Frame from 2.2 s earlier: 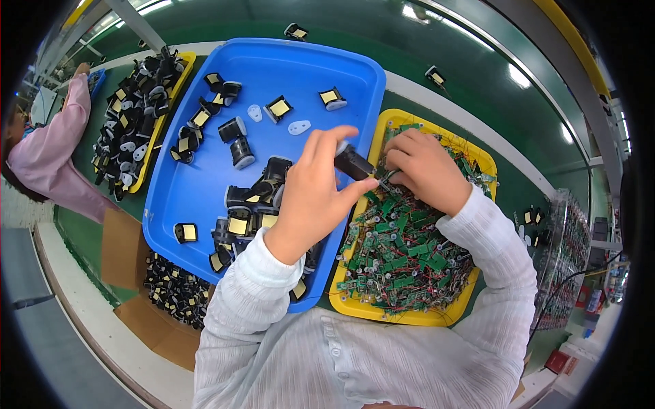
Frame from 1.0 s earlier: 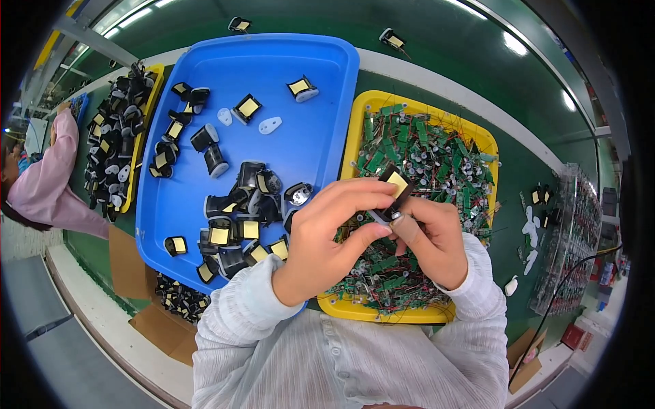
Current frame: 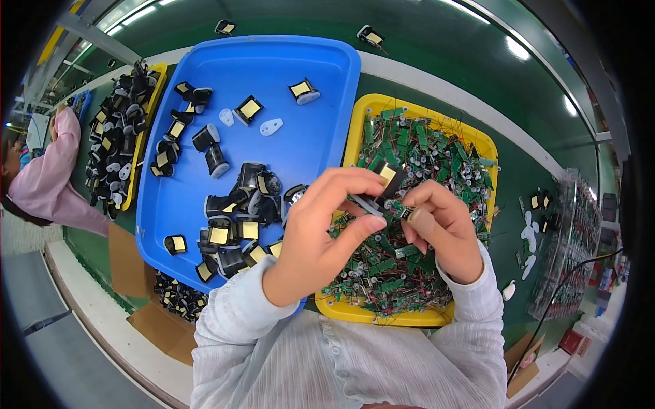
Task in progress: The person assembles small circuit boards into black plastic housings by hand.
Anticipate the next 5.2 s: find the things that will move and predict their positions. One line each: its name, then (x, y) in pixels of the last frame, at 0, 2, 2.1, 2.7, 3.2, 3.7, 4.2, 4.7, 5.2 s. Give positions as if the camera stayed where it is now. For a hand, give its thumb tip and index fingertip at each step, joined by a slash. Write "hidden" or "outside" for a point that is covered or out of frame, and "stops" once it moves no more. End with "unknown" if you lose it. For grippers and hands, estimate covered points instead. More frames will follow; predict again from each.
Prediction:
black plastic housing with yellow panel: (383, 182) (376, 211) (376, 213) (416, 59) (398, 55) stops
black plastic housing with yellow panel: (249, 109) (249, 109) (249, 109) (246, 109) (278, 116) (353, 161) (390, 191) (393, 197) (398, 213)
small green circuit board with wires: (400, 210) (386, 224) (386, 226) (432, 67) hidden hidden hidden hidden hidden
small green circuit board with wires: hidden hidden hidden hidden hidden (386, 179) (403, 214) (398, 226) (396, 228)
left hand: (382, 219)/(380, 193) (383, 226)/(387, 175) (382, 228)/(387, 179) (263, 129)/(247, 109) (283, 139)/(272, 126) (355, 189)/(343, 162) (388, 230)/(379, 205) (385, 235)/(383, 216) (385, 242)/(390, 229)
right hand: (410, 218)/(402, 210) (391, 235)/(393, 227) (391, 232)/(391, 224) (444, 77)/(442, 68) (423, 92)/(420, 79) (393, 186)/(397, 176) (398, 218)/(399, 218) (396, 233)/(399, 232) (396, 240)/(397, 242)

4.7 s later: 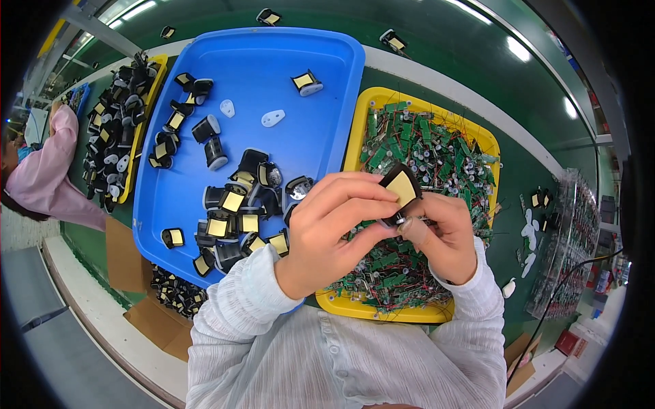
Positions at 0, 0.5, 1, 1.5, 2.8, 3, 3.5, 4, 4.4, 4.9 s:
black plastic housing with yellow panel: (400, 189) (404, 204) (406, 186) (392, 194) (384, 210) (389, 212) (385, 206) (375, 215) (363, 224) (436, 44)
black plastic housing with yellow panel: (206, 129) (206, 129) (206, 129) (206, 129) (206, 129) (206, 129) (206, 129) (206, 129) (206, 129) (244, 138)
left hand: (390, 228)/(389, 208) (391, 235)/(397, 222) (392, 228)/(390, 204) (387, 217)/(380, 187) (388, 224)/(385, 195) (385, 224)/(385, 193) (392, 222)/(406, 171) (381, 227)/(400, 194) (393, 233)/(403, 192) (231, 131)/(210, 106)
right hand: (402, 226)/(404, 226) (401, 234)/(402, 236) (403, 221)/(399, 213) (406, 232)/(400, 216) (407, 228)/(410, 214) (401, 229)/(402, 225) (387, 232)/(395, 228) (383, 235)/(390, 225) (393, 226)/(394, 214) (445, 53)/(444, 47)

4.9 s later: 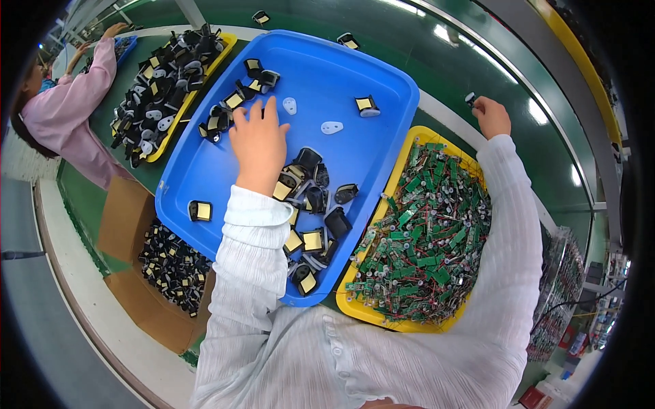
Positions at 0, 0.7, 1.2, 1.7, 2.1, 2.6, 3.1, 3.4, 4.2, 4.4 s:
black plastic housing with yellow panel: (472, 100) (398, 54) stops
black plastic housing with yellow panel: (314, 137) (385, 176) (422, 198) (434, 204) (432, 207) (434, 208) (438, 216) (434, 202) (427, 209) (427, 220)
small green circuit board with wires: hidden hidden (441, 219) (423, 227) (425, 232) (425, 232) (426, 232) stops
left hand: (285, 128)/(273, 99) (393, 178)/(382, 164) (411, 219)/(414, 196) (417, 235)/(423, 210) (417, 241)/(419, 218) (413, 242)/(421, 221) (417, 250)/(420, 231) (412, 221)/(418, 206) (409, 225)/(408, 194) (409, 220)/(410, 199)
right hand: (475, 109)/(476, 103) (394, 206)/(405, 195) (433, 224)/(436, 216) (423, 232)/(427, 230) (426, 233)/(430, 232) (427, 236)/(431, 234) (422, 244)/(424, 241) (438, 226)/(413, 231) (429, 244)/(429, 227) (433, 241)/(434, 223)

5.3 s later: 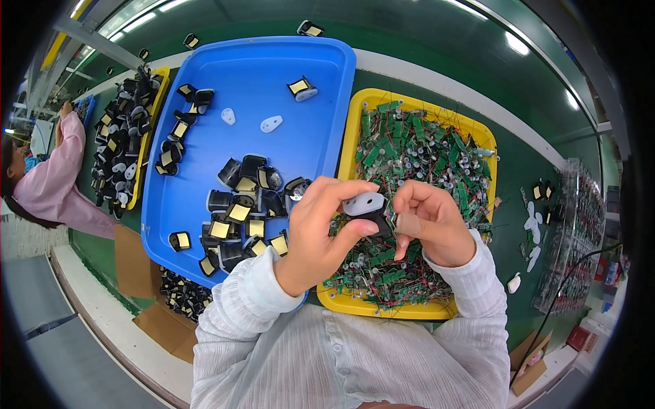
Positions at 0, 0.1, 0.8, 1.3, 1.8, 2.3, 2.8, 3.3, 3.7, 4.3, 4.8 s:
black plastic housing with yellow panel: (368, 211) (370, 214) (367, 200) (422, 54) (426, 53) (255, 19) stops
black plastic housing with yellow panel: (301, 88) (301, 88) (301, 88) (303, 86) (349, 142) (334, 151) (373, 176) (380, 178) (385, 191) (378, 189) (374, 198)
small green circuit board with wires: hidden hidden hidden hidden hidden hidden (404, 192) (392, 205) (388, 205) (381, 205) (378, 201)
left hand: (375, 222)/(369, 186) (377, 225)/(373, 189) (379, 221)/(381, 172) (330, 117)/(316, 99) (357, 149)/(330, 135) (339, 167)/(334, 142) (376, 206)/(372, 180) (376, 214)/(379, 192) (379, 227)/(386, 208) (370, 200)/(376, 183) (368, 200)/(367, 184)
right hand: (398, 219)/(395, 213) (397, 221)/(394, 215) (388, 228)/(390, 219) (437, 72)/(439, 66) (441, 76)/(439, 65) (406, 194)/(400, 190) (398, 197)/(397, 193) (390, 211)/(397, 211) (391, 219)/(389, 217) (384, 210)/(378, 207) (386, 210)/(381, 198)

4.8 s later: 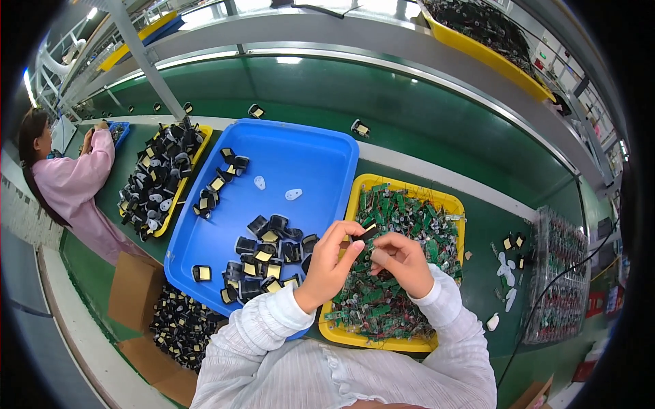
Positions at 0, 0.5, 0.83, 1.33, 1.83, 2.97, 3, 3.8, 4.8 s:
black plastic housing with yellow panel: (366, 232) (360, 231) (361, 232) (361, 231) (363, 225) (410, 141) (408, 140) (403, 134) (403, 134)
black plastic housing with yellow panel: (242, 162) (242, 162) (242, 162) (242, 162) (242, 162) (242, 163) (241, 163) (270, 199) (371, 223)
small green circuit board with wires: (369, 248) (378, 244) (380, 250) (381, 259) (375, 259) hidden hidden hidden hidden
left hand: (363, 245)/(362, 234) (360, 241)/(366, 222) (362, 247)/(365, 229) (366, 253)/(365, 232) (374, 256)/(373, 218) (256, 184)/(252, 168) (254, 182)/(250, 166) (286, 202)/(270, 189) (369, 222)/(362, 213)
right hand: (375, 254)/(371, 247) (383, 255)/(382, 245) (383, 255)/(384, 247) (383, 258)/(384, 251) (376, 264)/(379, 260) (415, 152)/(419, 148) (414, 153)/(418, 147) (380, 246)/(385, 239) (391, 213)/(387, 211)

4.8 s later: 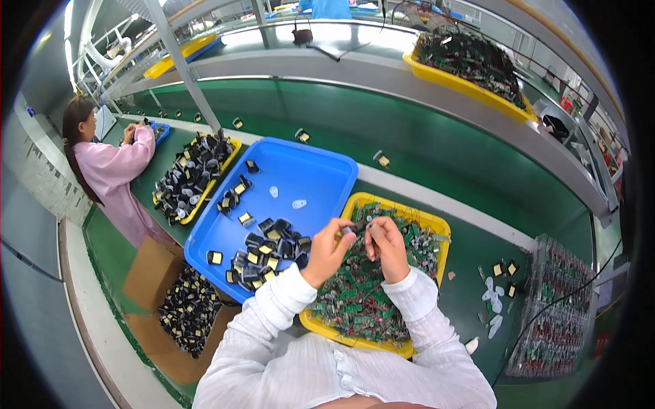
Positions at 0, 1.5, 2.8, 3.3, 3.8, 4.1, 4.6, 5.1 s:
black plastic housing with yellow panel: (349, 231) (335, 230) (335, 230) (326, 228) (322, 223) (312, 224) (318, 230) (319, 231)
small green circuit board with wires: (369, 226) (366, 244) hidden (358, 257) (357, 252) (360, 256) stops
left hand: (354, 233)/(350, 225) (355, 247)/(354, 232) (355, 263)/(357, 248) (350, 250)/(357, 243) (351, 252)/(352, 233) (344, 243)/(350, 227) (347, 246)/(357, 231) (352, 254)/(358, 229)
right hand: (372, 227)/(370, 225) (370, 245)/(369, 244) (360, 255)/(366, 255) (356, 260)/(359, 258) (362, 256)/(359, 248) (362, 260)/(363, 253) (365, 255)/(367, 250) (364, 261)/(364, 257)

